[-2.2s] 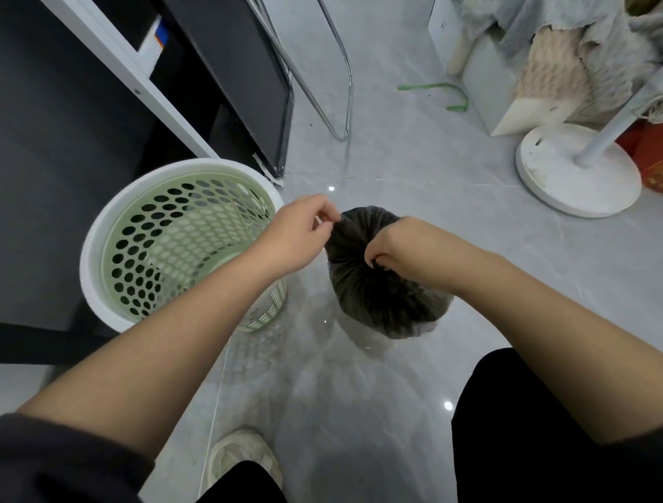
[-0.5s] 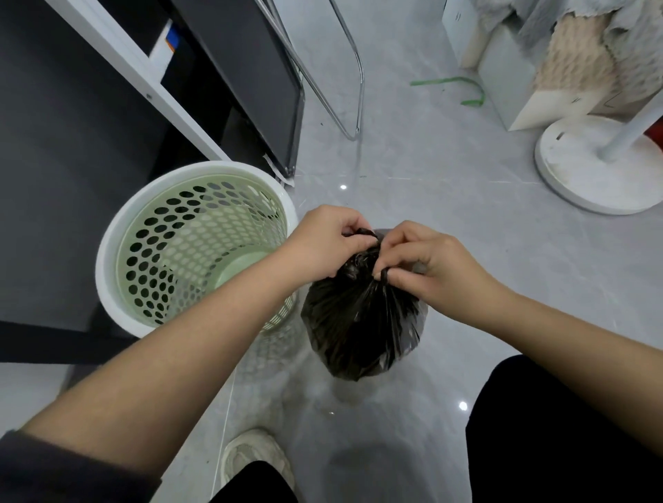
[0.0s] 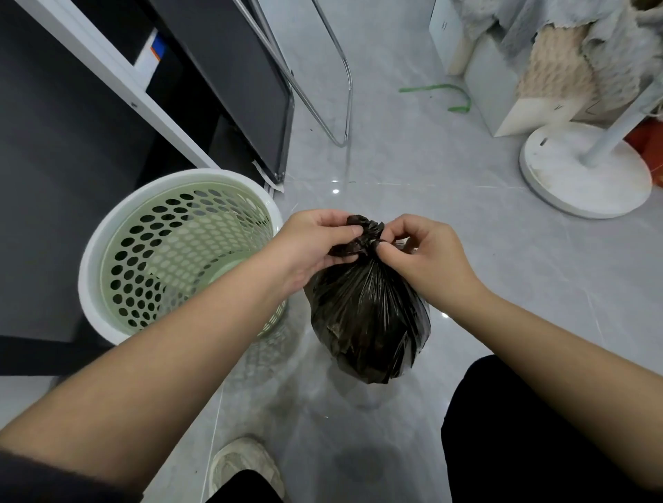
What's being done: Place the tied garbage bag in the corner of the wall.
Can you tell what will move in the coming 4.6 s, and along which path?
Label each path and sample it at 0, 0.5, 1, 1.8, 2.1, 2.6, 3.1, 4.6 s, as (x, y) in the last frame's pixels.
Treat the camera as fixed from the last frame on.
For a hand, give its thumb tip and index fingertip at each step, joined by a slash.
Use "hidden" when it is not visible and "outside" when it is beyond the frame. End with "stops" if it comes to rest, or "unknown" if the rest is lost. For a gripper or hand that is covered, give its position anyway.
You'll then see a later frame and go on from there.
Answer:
small knotted black garbage bag: (368, 306) (357, 273) (352, 170) hidden hidden hidden hidden hidden
left hand: (360, 232)/(363, 225) (326, 200)/(322, 200) (346, 151)/(338, 151) unknown
right hand: (375, 245)/(381, 249) (378, 216)/(370, 214) (355, 150)/(348, 146) unknown

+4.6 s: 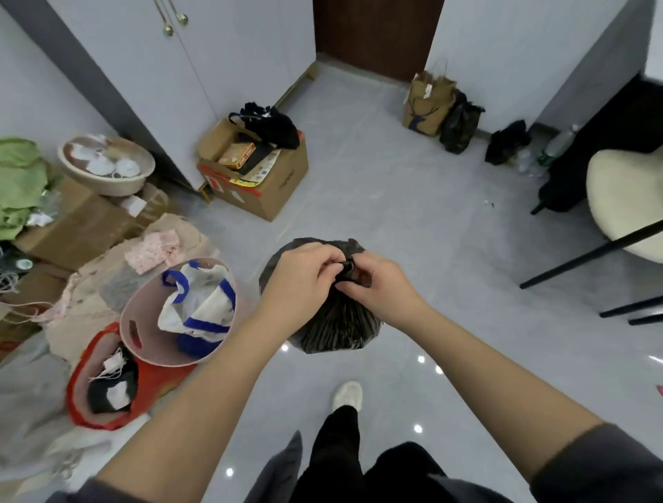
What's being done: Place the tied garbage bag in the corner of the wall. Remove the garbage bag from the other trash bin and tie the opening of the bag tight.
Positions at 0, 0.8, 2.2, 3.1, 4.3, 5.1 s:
small knotted black garbage bag: (331, 303) (469, 108) (497, 124) (485, 136) stops
left hand: (336, 266)/(341, 265) (487, 64)/(485, 58) (503, 109)/(504, 110) (488, 132)/(489, 130) (542, 26)/(541, 23) (552, 21)/(556, 12)
right hand: (339, 285)/(345, 279) (485, 73)/(501, 68) (507, 111)/(506, 114) (497, 132)/(493, 127) (552, 32)/(548, 30) (569, 20)/(560, 22)

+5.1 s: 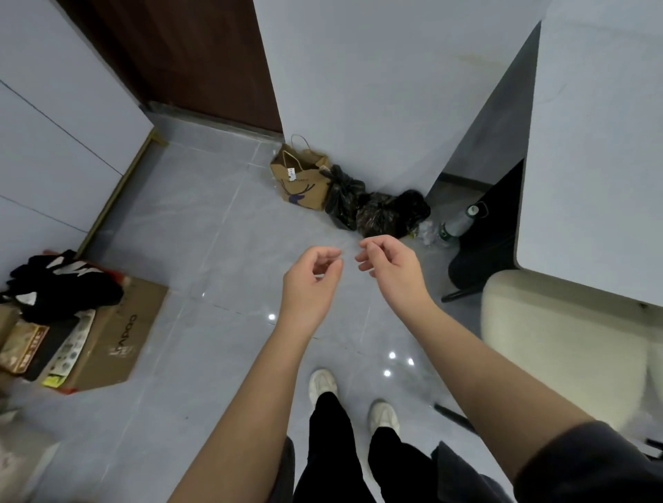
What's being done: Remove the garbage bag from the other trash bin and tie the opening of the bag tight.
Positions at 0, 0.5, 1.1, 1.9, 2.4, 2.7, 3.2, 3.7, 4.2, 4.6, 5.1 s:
left hand: (339, 261)/(342, 252) (412, 388)/(417, 381) outside outside outside outside outside outside outside outside outside
right hand: (372, 247)/(360, 247) (449, 360)/(432, 359) outside outside outside outside outside outside outside outside outside

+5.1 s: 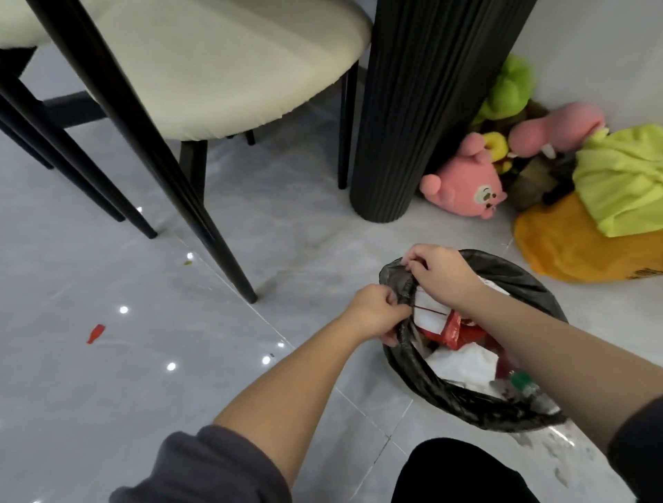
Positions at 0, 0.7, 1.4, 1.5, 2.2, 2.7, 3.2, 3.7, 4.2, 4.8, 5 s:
black garbage bag with wrappers and a bottle: (471, 342) (422, 326) (420, 325) (417, 325) (417, 324) (398, 299) (397, 299) (405, 303) (404, 294) (406, 310) (408, 307)
beige plastic trash bin: (466, 347) (421, 330) (429, 310) stops
left hand: (405, 309)/(392, 307) (345, 283)/(354, 297) (370, 224)/(381, 223) (364, 230)/(367, 230) (355, 293)/(342, 315) (297, 265)/(301, 275) (301, 251)/(306, 270) (326, 306)/(314, 309) (300, 215)/(294, 219) (429, 254)/(434, 251) (425, 243)/(423, 254)
right hand: (414, 263)/(404, 266) (417, 230)/(428, 253) (381, 234)/(379, 233) (392, 226)/(394, 224) (473, 259)/(467, 267) (505, 268)/(486, 264) (502, 270)/(497, 278) (498, 283)/(495, 290) (521, 230)/(516, 229) (443, 247)/(432, 240) (461, 245)/(451, 231)

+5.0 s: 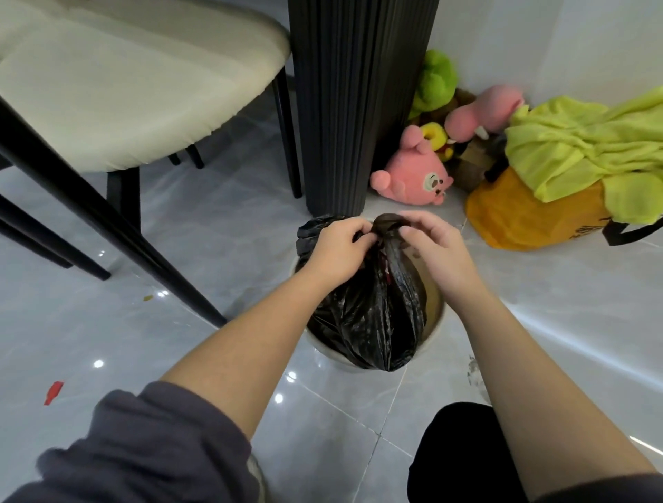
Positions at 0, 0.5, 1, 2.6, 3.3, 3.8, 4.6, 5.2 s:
black garbage bag with wrappers and a bottle: (371, 301) (375, 300) (341, 267) (239, 263) (285, 295) (298, 330) (301, 329) (270, 336)
beige plastic trash bin: (375, 301) (366, 311) (351, 278) (409, 222) stops
left hand: (372, 235)/(370, 245) (360, 195)/(367, 204) (332, 157)/(340, 164) (215, 95)/(220, 104) (281, 201)/(287, 206) (299, 247)/(300, 254) (266, 283)/(280, 263) (296, 274)/(295, 264)
right hand: (403, 230)/(391, 219) (413, 255)/(409, 268) (417, 240)/(411, 253) (434, 246)/(446, 250) (316, 265)/(319, 236) (298, 281)/(288, 266) (302, 279)/(293, 286) (288, 287)/(276, 281)

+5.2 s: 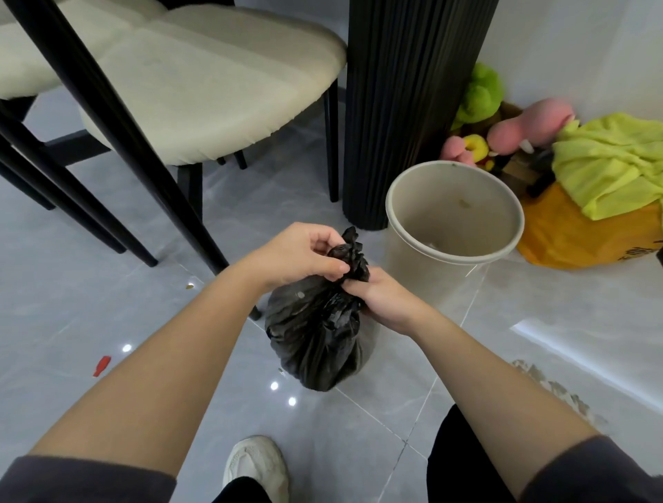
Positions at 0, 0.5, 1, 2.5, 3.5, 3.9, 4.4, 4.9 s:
black garbage bag with wrappers and a bottle: (316, 327) (331, 320) (341, 304) (335, 368) (332, 301) (342, 329) (325, 297) (329, 324)
left hand: (344, 270)/(345, 261) (318, 260)/(321, 249) (318, 262)/(322, 265) (359, 308)/(379, 311) (347, 280)/(342, 278) (344, 273)/(335, 281) (334, 262)/(333, 271) (339, 260)/(330, 268)
right hand: (335, 283)/(323, 276) (341, 270)/(331, 273) (344, 275)/(337, 287) (378, 269)/(388, 279) (389, 253)/(384, 256) (379, 245)/(365, 237) (335, 289)/(334, 269) (341, 280)/(344, 273)

